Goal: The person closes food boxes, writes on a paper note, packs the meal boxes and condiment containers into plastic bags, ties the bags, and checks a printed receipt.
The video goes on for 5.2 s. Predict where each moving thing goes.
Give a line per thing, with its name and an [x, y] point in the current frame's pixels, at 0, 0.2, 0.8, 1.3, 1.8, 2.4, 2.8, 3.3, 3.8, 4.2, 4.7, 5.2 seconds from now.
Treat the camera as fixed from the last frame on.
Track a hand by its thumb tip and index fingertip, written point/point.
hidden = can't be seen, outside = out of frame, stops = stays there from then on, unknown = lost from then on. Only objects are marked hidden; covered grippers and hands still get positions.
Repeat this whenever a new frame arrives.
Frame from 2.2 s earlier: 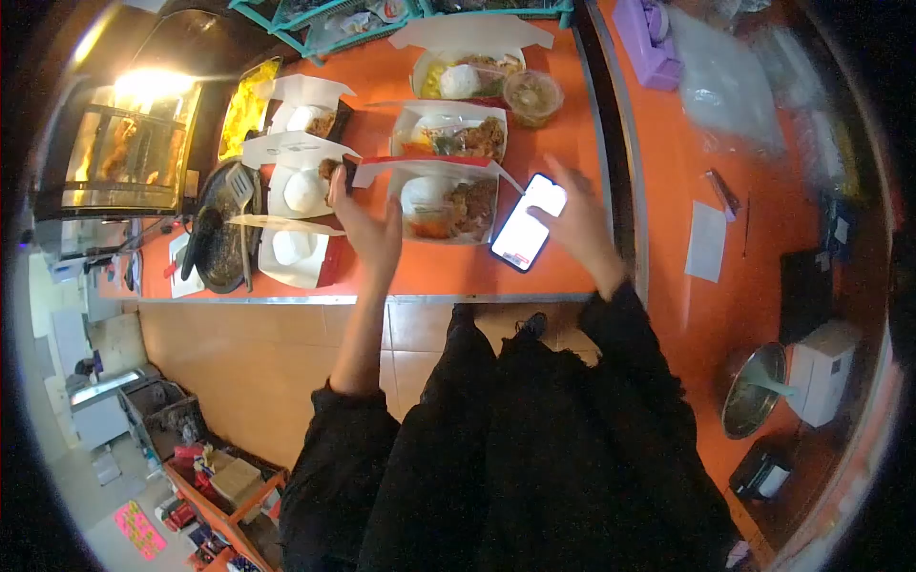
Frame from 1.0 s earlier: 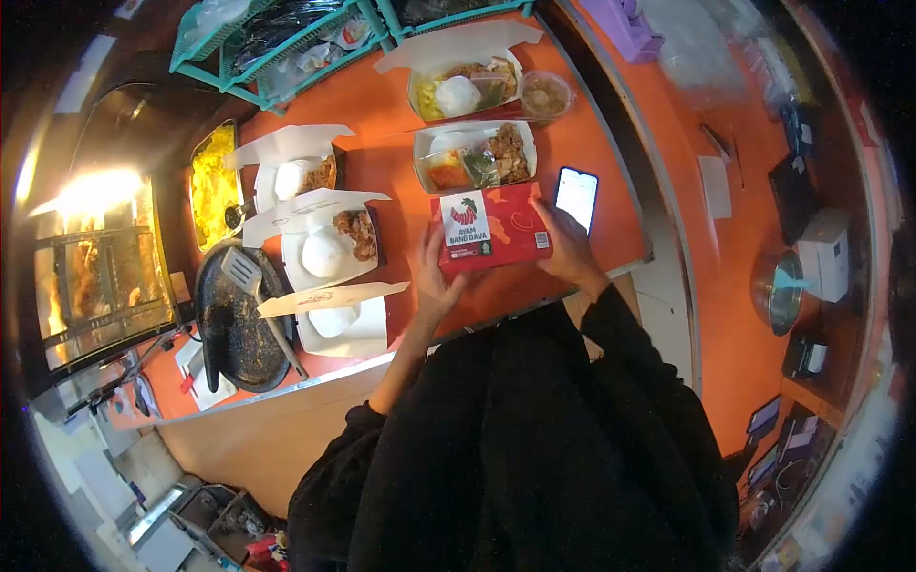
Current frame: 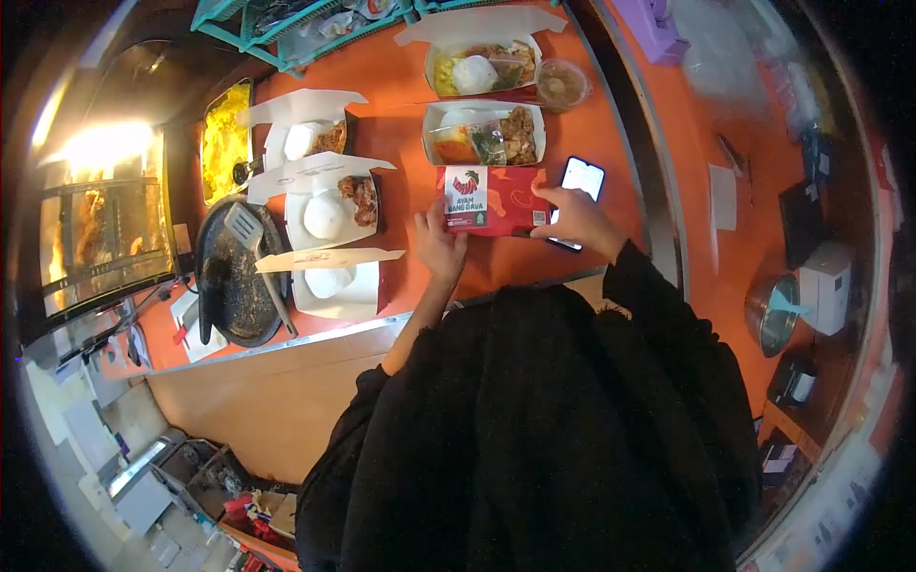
left hand: [459, 230]/[443, 200] [469, 251]/[459, 218] [458, 237]/[455, 222] [447, 114]/[419, 99] [443, 133]/[425, 129] [457, 144]/[436, 117] [448, 139]/[432, 111] [474, 173]/[451, 119] [470, 154]/[454, 108] [474, 160]/[453, 115] [499, 230]/[511, 192] [510, 225]/[516, 193]
right hand: [538, 234]/[537, 190] [537, 237]/[537, 201] [543, 232]/[538, 201] [556, 99]/[568, 71] [535, 143]/[544, 123] [523, 144]/[534, 109] [521, 153]/[532, 111] [529, 159]/[531, 107] [531, 142]/[521, 115] [526, 143]/[526, 123] [703, 56]/[713, 60] [694, 24]/[686, 25]

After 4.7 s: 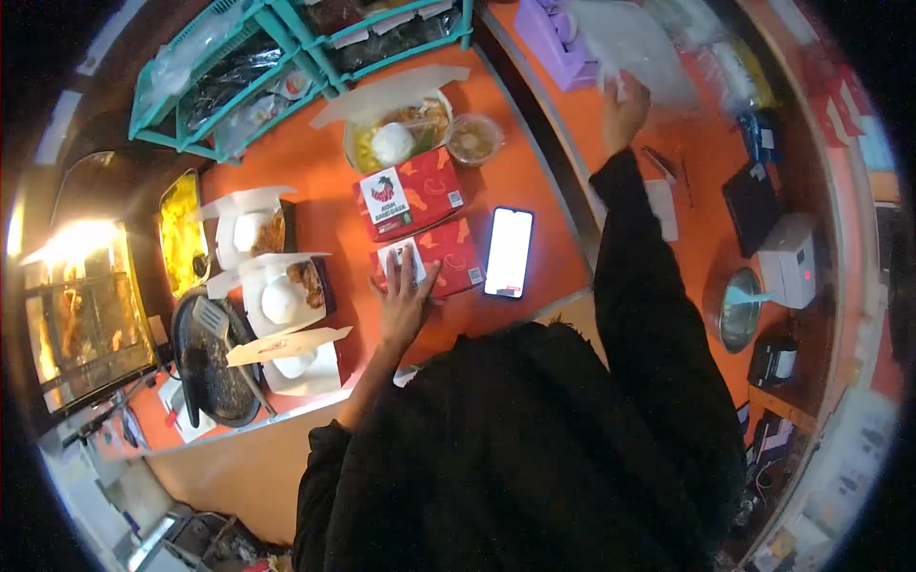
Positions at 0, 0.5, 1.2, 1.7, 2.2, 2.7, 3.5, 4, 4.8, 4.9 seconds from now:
red meal box: [409, 193] [409, 193] [409, 193] [409, 193] [404, 192] [425, 256] stops
left hand: [435, 297]/[438, 261] [444, 290]/[442, 261] [440, 291]/[428, 265] [441, 304]/[444, 276] [369, 204]/[366, 211] [395, 281]/[375, 279] [438, 294]/[435, 253] [437, 293]/[435, 255] [428, 296]/[429, 276] [423, 299]/[436, 279]
right hand: [609, 76]/[622, 76] [599, 40]/[592, 43] [463, 292]/[464, 300] [454, 290]/[465, 289] [439, 179]/[447, 193] [469, 243]/[480, 241] [594, 39]/[589, 45] [591, 77]/[600, 84] [451, 288]/[458, 294] [452, 286]/[462, 291]

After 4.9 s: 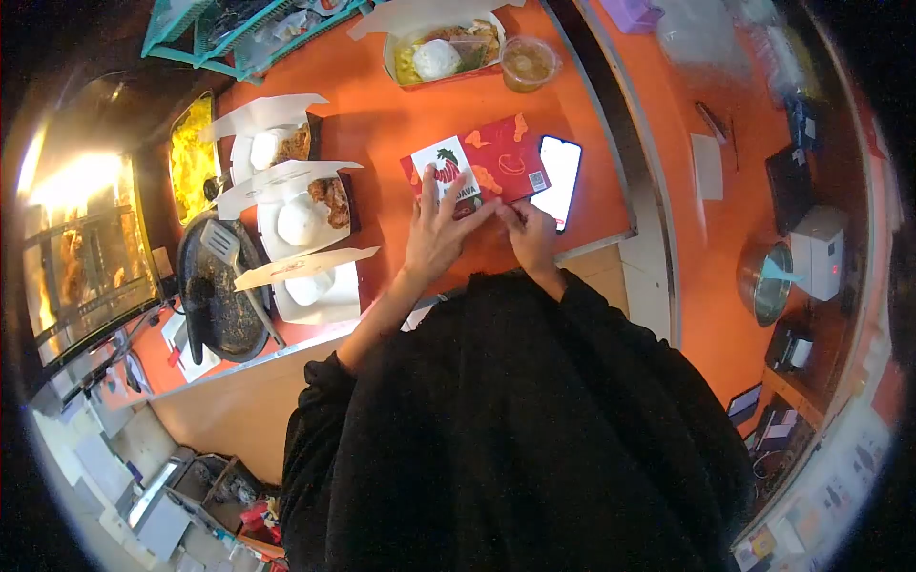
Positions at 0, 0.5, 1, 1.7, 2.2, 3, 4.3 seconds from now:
red meal box: [445, 50] [445, 49] [435, 24] [478, 181] [476, 178] [486, 178] [483, 173]
left hand: [466, 218]/[485, 195] [401, 68]/[375, 71] [379, 49]/[375, 57] [395, 207]/[406, 197] [388, 211]/[362, 196] [419, 239]/[404, 190] [466, 234]/[473, 169]
right hand: [499, 207]/[507, 214] [542, 30]/[554, 40] outside [548, 133]/[544, 142] [562, 119]/[566, 109] [546, 172]/[549, 139] [553, 198]/[509, 136]

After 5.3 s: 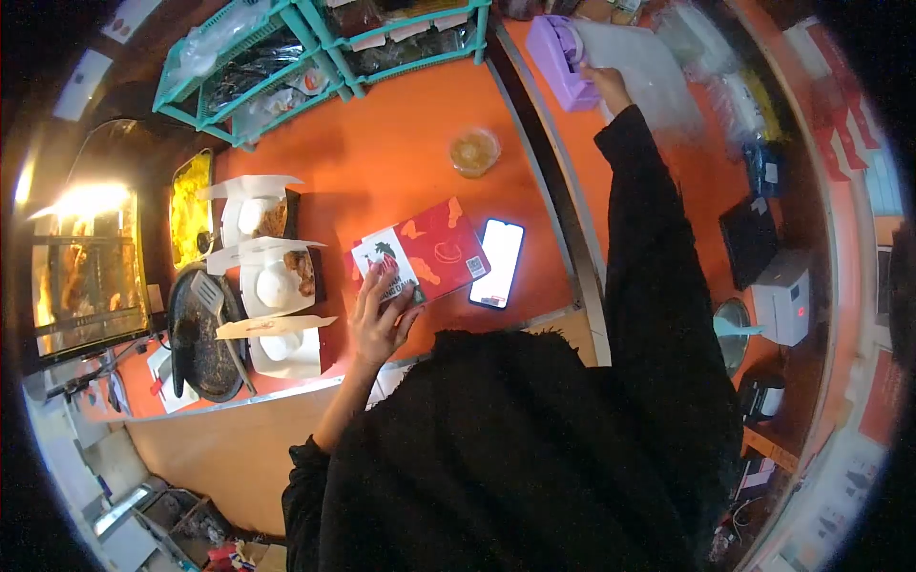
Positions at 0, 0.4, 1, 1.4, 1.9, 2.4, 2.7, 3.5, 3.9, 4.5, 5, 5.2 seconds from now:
red meal box: [418, 255] [418, 255] [418, 255] [418, 255] [423, 261] [393, 224] [394, 215] stops
clear plastic bag: hidden hidden hidden hidden hidden hidden [614, 85] [659, 119] [565, 210] [397, 273] [509, 279] [380, 228]
left hand: [419, 307]/[410, 287] [420, 307]/[411, 287] [416, 308]/[409, 290] [409, 309]/[426, 293] [349, 297]/[356, 277] [326, 276]/[351, 258] [428, 311]/[394, 293] [675, 174]/[673, 166] [633, 232]/[639, 193] [308, 385]/[265, 383] [336, 367]/[335, 371] [407, 405]/[399, 395]
right hand: [579, 67]/[583, 78] [595, 94]/[600, 97] [431, 300]/[435, 310] [436, 298]/[438, 311] [501, 257]/[508, 261] [587, 136]/[584, 138] [648, 103]/[659, 98] [750, 95]/[745, 103] [724, 215]/[728, 210] [504, 316]/[498, 310] [498, 417]/[490, 383] [415, 398]/[416, 390]

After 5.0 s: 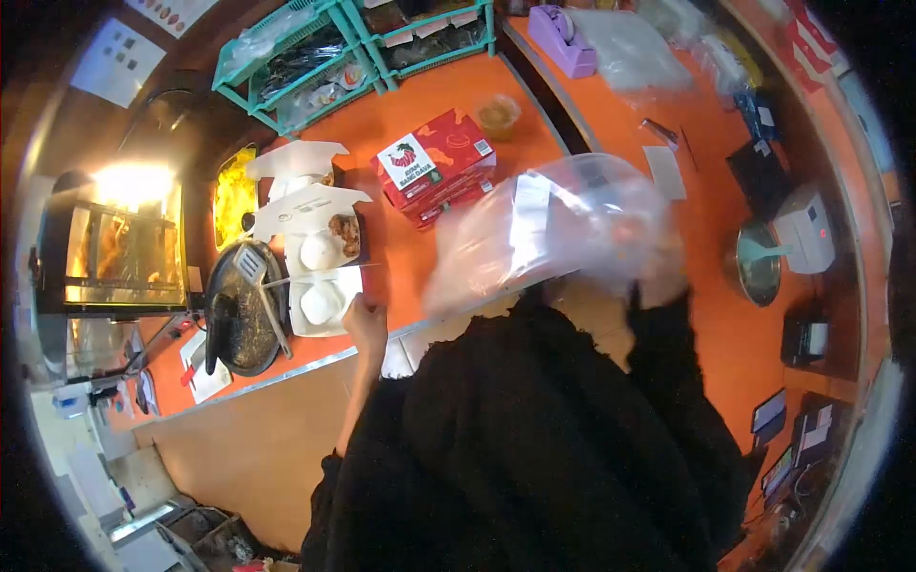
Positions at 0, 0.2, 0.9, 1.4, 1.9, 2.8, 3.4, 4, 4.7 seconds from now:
clear plastic bag: [544, 233] [419, 200] [445, 246] [446, 273] [436, 312] [470, 295] stops
thin dark pen: [688, 149] [688, 149] [688, 149] [688, 149] [688, 149] [692, 146] [691, 190] [701, 189] [700, 190]
left hand: [379, 303]/[378, 306] [455, 290]/[446, 280] [430, 289]/[434, 283] [450, 335]/[455, 340] [484, 339]/[471, 345] [613, 234]/[607, 201] [659, 236]/[657, 198] stops
right hand: [549, 251]/[535, 226] [462, 288]/[464, 277] [487, 244]/[500, 232] [494, 183]/[499, 175] [483, 201]/[490, 200] [690, 159]/[698, 162] [668, 185]/[676, 183] [678, 184]/[686, 184] [677, 183]/[686, 185]

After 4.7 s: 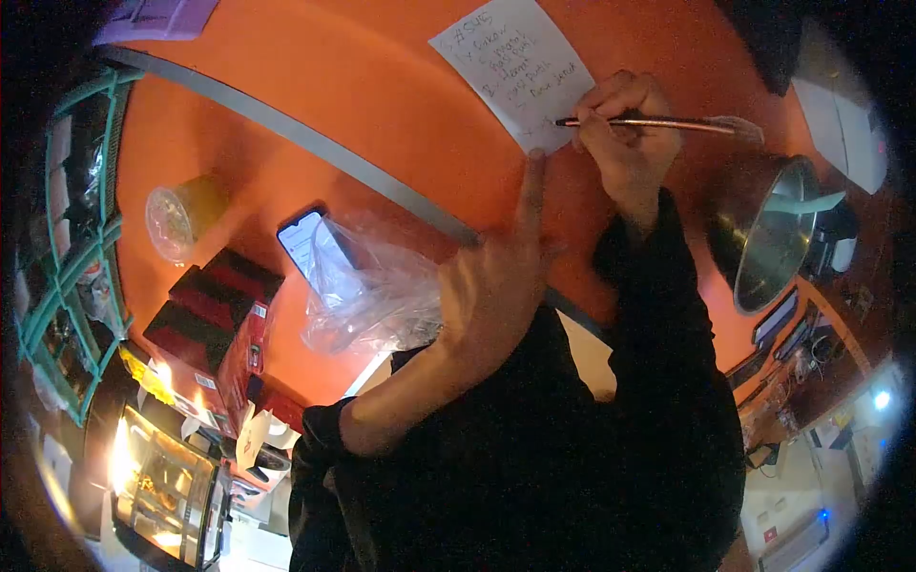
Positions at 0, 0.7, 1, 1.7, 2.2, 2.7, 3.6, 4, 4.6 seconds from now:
clear plastic bag: [372, 290] [372, 290] [372, 290] [372, 290] [372, 290] [372, 290] [372, 290] [372, 290] [325, 304]
thin dark pen: [647, 123] [656, 116] [660, 116] [669, 109] [675, 105] [681, 107] [678, 68] [617, 30] [617, 30]
right hand: [572, 115]/[601, 116] [588, 108]/[613, 103] [593, 104]/[618, 97] [604, 92]/[627, 93] [615, 91]/[633, 89] [620, 88]/[638, 87] [649, 55]/[670, 47] [342, 470]/[328, 447] [235, 453]/[228, 441]

